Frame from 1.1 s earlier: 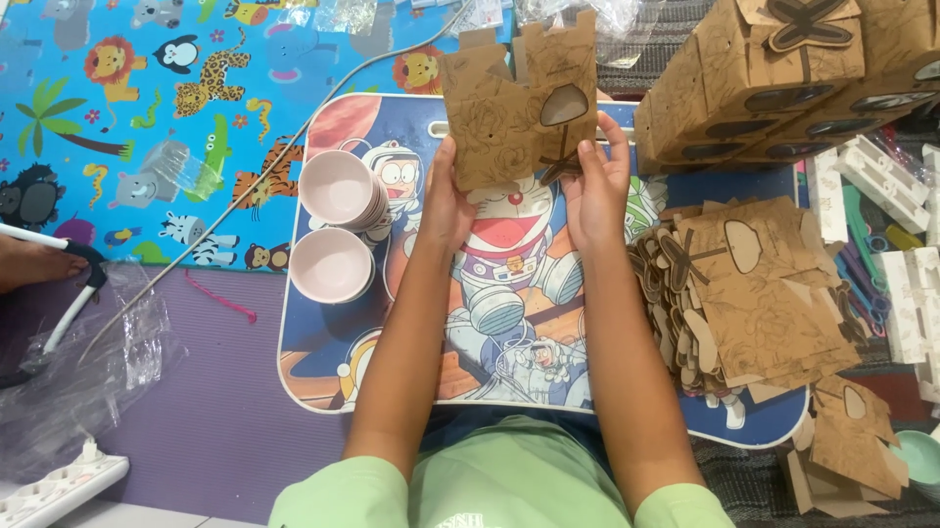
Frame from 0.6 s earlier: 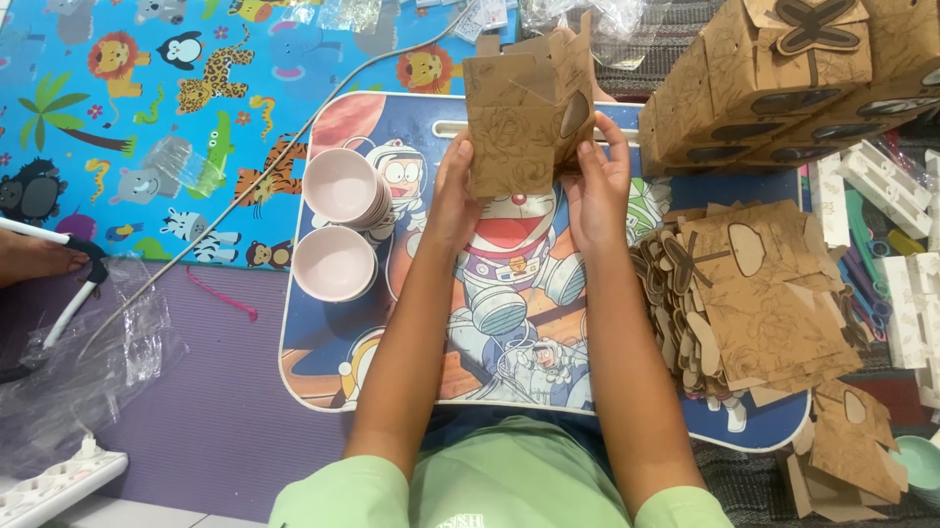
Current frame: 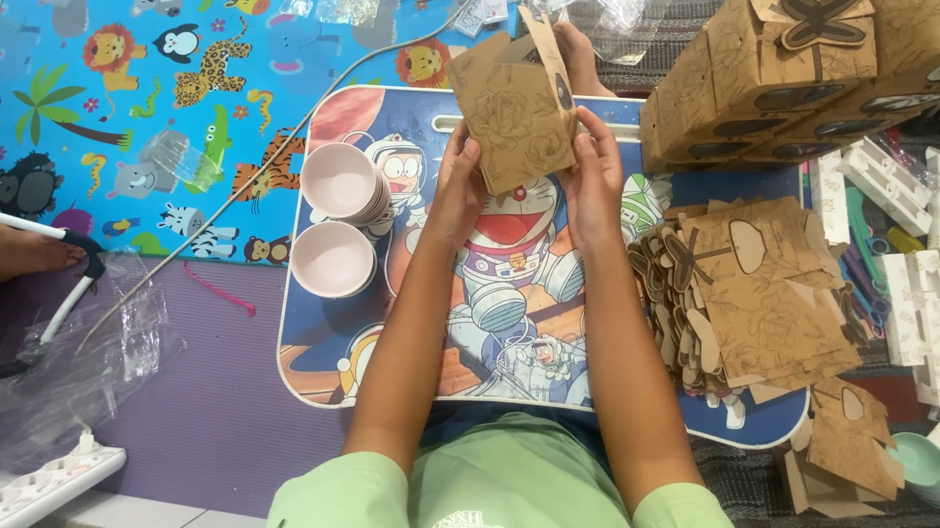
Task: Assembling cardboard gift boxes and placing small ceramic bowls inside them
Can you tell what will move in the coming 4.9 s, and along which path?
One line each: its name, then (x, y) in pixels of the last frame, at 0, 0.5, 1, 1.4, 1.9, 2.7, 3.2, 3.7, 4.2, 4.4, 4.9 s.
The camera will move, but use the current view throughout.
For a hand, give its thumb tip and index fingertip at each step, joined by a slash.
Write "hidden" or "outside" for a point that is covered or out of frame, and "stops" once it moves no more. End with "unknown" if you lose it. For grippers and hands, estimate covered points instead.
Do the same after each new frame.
brown cardboard gift box: (517, 114) (516, 121) (531, 130) stops
left hand: (477, 135)/(479, 106) (478, 141)/(485, 106) (496, 153)/(485, 110) (490, 155)/(488, 109) (502, 156)/(492, 109) (500, 152)/(492, 112) stops
right hand: (583, 136)/(581, 111) (605, 132)/(583, 111) (599, 154)/(578, 98) (582, 149)/(575, 100) (581, 143)/(572, 103) (572, 151)/(574, 97) (575, 151)/(576, 102) (576, 152)/(575, 104) (577, 159)/(576, 99) (568, 157)/(576, 104) (561, 163)/(575, 109)

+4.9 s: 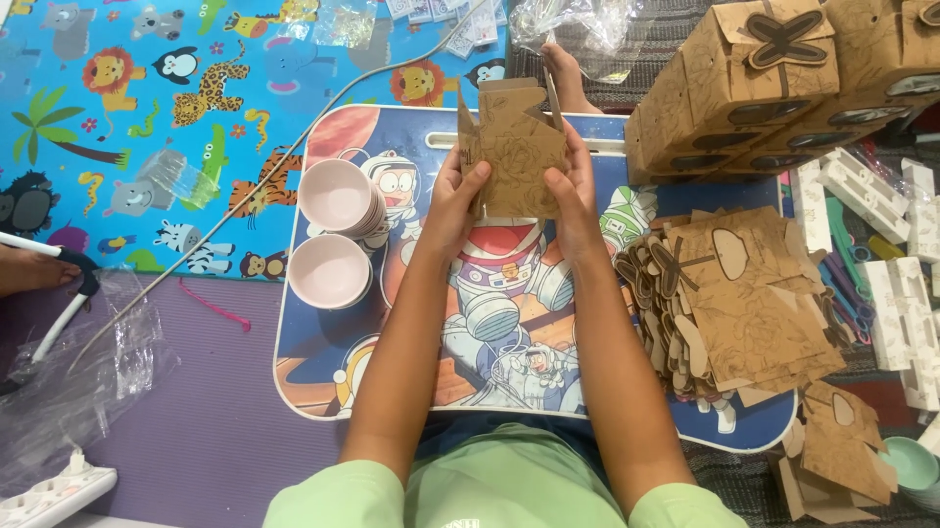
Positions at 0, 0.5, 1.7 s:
right hand: (546, 174)/(559, 124) (566, 172)/(563, 118) (545, 168)/(559, 121)

